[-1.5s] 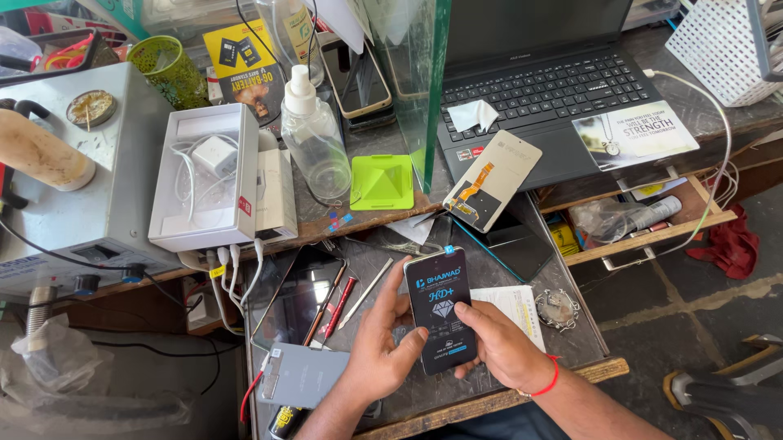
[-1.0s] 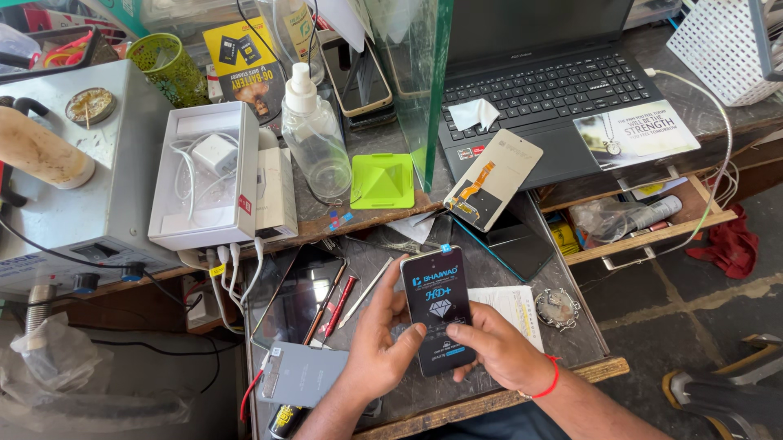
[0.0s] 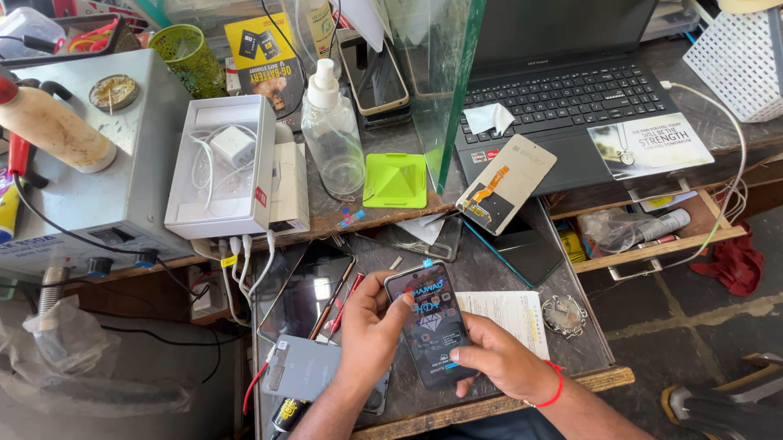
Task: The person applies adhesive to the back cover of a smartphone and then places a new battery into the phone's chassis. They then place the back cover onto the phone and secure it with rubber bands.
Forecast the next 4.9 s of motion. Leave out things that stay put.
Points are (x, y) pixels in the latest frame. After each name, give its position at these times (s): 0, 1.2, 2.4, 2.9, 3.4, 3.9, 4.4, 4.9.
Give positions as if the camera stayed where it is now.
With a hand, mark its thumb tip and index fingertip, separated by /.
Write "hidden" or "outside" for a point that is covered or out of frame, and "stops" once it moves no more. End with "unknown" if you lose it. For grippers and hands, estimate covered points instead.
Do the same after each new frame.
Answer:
smartphone with open back: (432, 325) (433, 323) (431, 324) (442, 318) (443, 321) (433, 317) (469, 309) (473, 330)
left hand: (408, 298)/(406, 285) (407, 303)/(408, 276) (415, 298)/(400, 262) (425, 309)/(402, 253) (428, 312)/(406, 254) (411, 302)/(394, 249) (401, 316)/(386, 272) (340, 416)/(359, 342)
right hand: (453, 352)/(431, 337) (444, 360)/(430, 317) (464, 332)/(428, 320) (480, 302)/(437, 313) (479, 303)/(433, 310) (484, 305)/(433, 313) (486, 341)/(465, 282) (488, 364)/(470, 304)

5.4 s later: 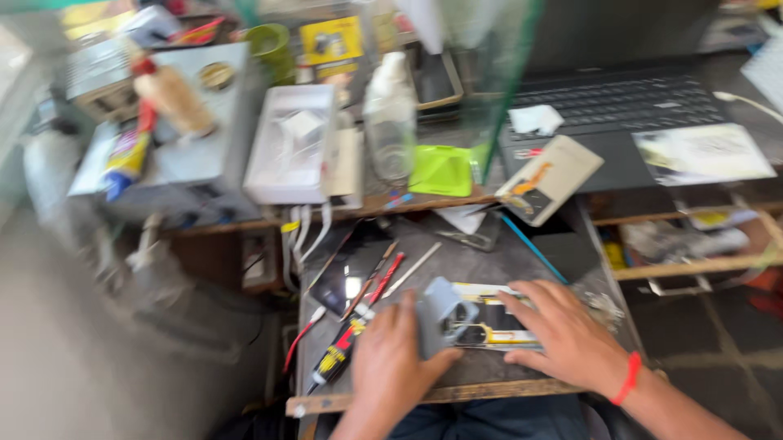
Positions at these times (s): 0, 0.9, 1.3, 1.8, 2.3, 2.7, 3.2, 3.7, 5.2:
phone back cover, gold outside and grey inside: (434, 320) (413, 359) (413, 359) (413, 359) (413, 359) (413, 359) (389, 361) (476, 328) (517, 346)
black adhesive tube: (341, 348) (339, 344) (415, 367) (421, 389) (393, 392) (330, 380) (325, 400) (340, 403) (443, 331)
small black tube cap: (313, 387) (295, 375) (453, 364) (462, 375) (453, 341) (447, 317) (441, 291) stops
left hand: (458, 356)/(406, 287) (331, 369)/(312, 342) (443, 419)/(419, 360) (413, 413)/(412, 374) (366, 386)/(372, 377) (300, 373)/(307, 364) (295, 379)/(305, 382) (309, 385)/(327, 379) (421, 349)/(417, 318)
right hand: (509, 359)/(504, 294) (434, 351)/(437, 311) (399, 393)/(394, 358) (459, 370)/(472, 374) (455, 401)/(456, 394) (440, 302)/(437, 287) (402, 404)/(401, 329) (471, 346)/(477, 301) (538, 347)/(468, 312)

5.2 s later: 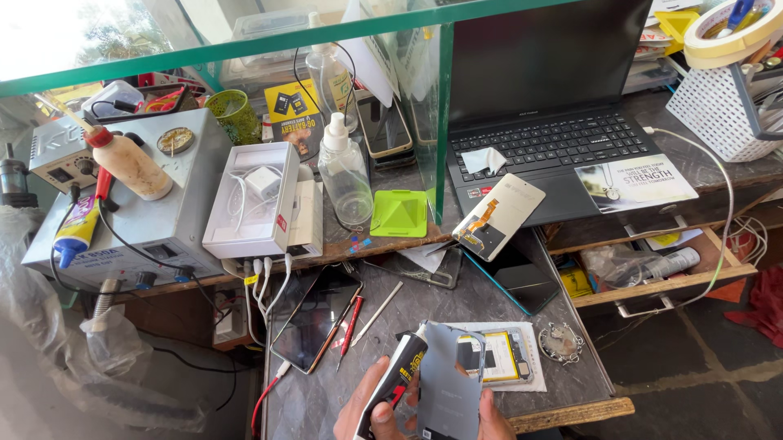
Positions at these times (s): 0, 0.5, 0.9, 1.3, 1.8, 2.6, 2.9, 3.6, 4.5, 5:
black adhesive tube: (396, 376) (396, 377) (409, 379) (399, 379) (398, 376) (418, 383) (422, 386) (435, 389) (444, 404) (444, 410)
left hand: (380, 397)/(380, 364) (381, 396)/(380, 364) (389, 396)/(388, 364) (378, 394)/(380, 368) (380, 387)/(378, 364) (389, 394)/(391, 368) (395, 397)/(397, 373) (411, 401)/(409, 378) (416, 410)/(419, 388) (420, 417)/(419, 393)
right hand: (497, 383)/(433, 353) (499, 386)/(436, 357) (493, 386)/(444, 364) (498, 385)/(435, 356) (495, 387)/(431, 356) (491, 393)/(446, 374) (488, 395)/(451, 377) (486, 397)/(449, 388) (493, 393)/(449, 376) (494, 387)/(454, 358)

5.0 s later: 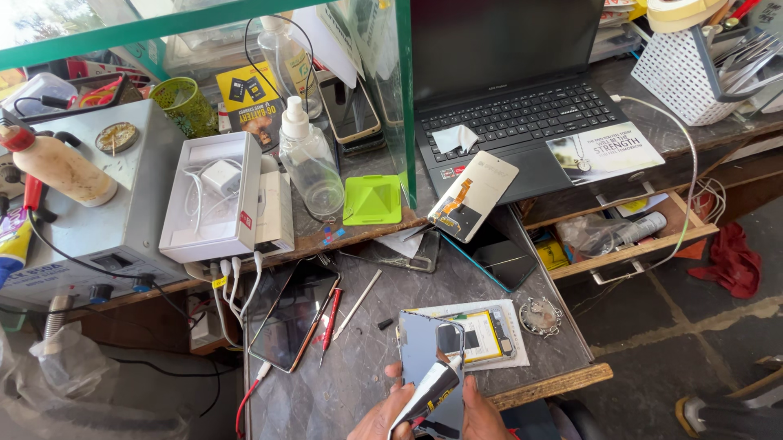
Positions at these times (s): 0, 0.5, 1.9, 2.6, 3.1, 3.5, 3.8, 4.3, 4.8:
phone back cover, gold outside and grey inside: (432, 373) (432, 375) (441, 364) (447, 351) stops
black adhesive tube: (427, 396) (427, 407) outside outside outside outside outside outside outside
left hand: (403, 406)/(402, 382) (403, 423)/(405, 397) outside/(411, 428) outside outside outside outside outside outside
right hand: (474, 369)/(434, 344) (478, 369)/(425, 339) (487, 362)/(421, 337) (489, 351)/(425, 329) (493, 346)/(429, 322) stops

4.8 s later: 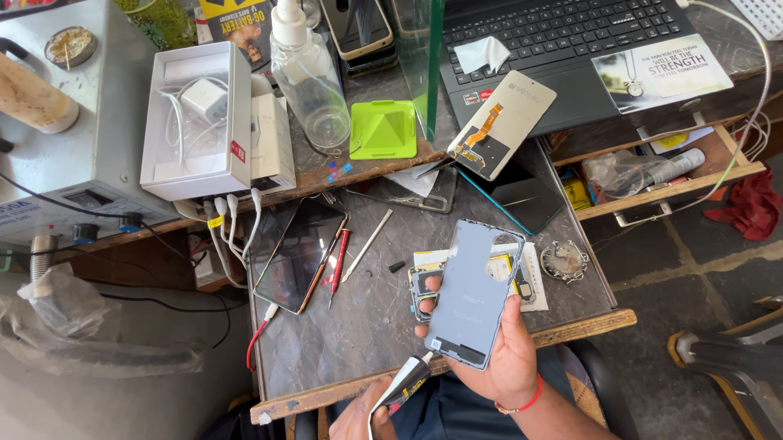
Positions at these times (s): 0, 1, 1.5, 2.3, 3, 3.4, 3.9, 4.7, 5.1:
phone back cover, gold outside and grey inside: (473, 293) (469, 301) (469, 306) (466, 312) (459, 319) (458, 323) (456, 329) (474, 312) (476, 309)
black adhesive tube: (401, 387) (396, 373) (398, 359) (399, 340) (397, 326) (397, 321) (394, 314) (394, 371) (397, 377)
left hand: (380, 394)/(377, 378) (376, 385)/(373, 365) (376, 369)/(375, 354) (380, 352)/(377, 333) (379, 341)/(373, 318) (379, 334)/(371, 314) (374, 327)/(368, 308) (373, 389)/(372, 367) (376, 388)/(373, 372)
right hand: (522, 294)/(454, 266) (514, 302)/(445, 274) (513, 307)/(444, 278) (507, 316)/(439, 285) (504, 325)/(440, 302) (506, 329)/(436, 300) (507, 335)/(433, 296) (520, 318)/(448, 283) (523, 314)/(449, 280)

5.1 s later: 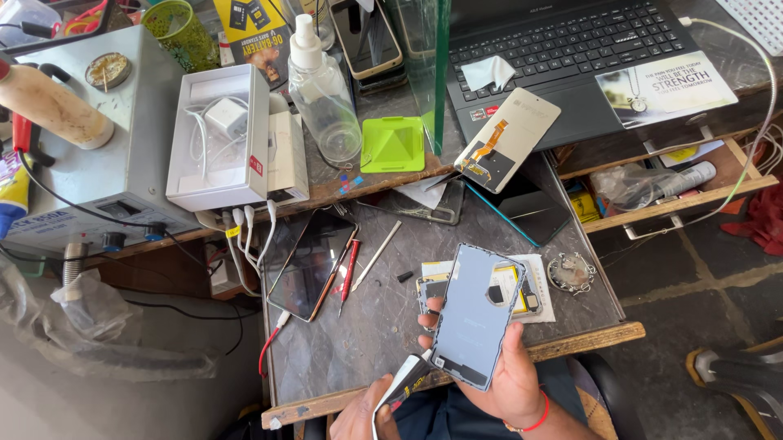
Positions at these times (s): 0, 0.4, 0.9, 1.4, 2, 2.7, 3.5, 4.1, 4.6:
phone back cover, gold outside and grey inside: (477, 315) (481, 308) (480, 298) stops
black adhesive tube: (403, 384) (397, 401) (338, 401) (334, 401) stops
left hand: (382, 393)/(379, 378) (374, 411)/(378, 392) (311, 402)/(344, 385) (311, 400)/(342, 384) (309, 397)/(340, 383) (307, 403)/(334, 383) (309, 405)/(336, 382) (315, 402)/(343, 385) (310, 407)/(337, 387)
right hand: (522, 320)/(452, 288) (526, 316)/(458, 279) (482, 332)/(467, 273) (478, 330)/(462, 270) (478, 332)/(461, 273) (456, 334)/(443, 300) (436, 330)/(437, 310) (434, 327)/(422, 308) (440, 330)/(427, 309)

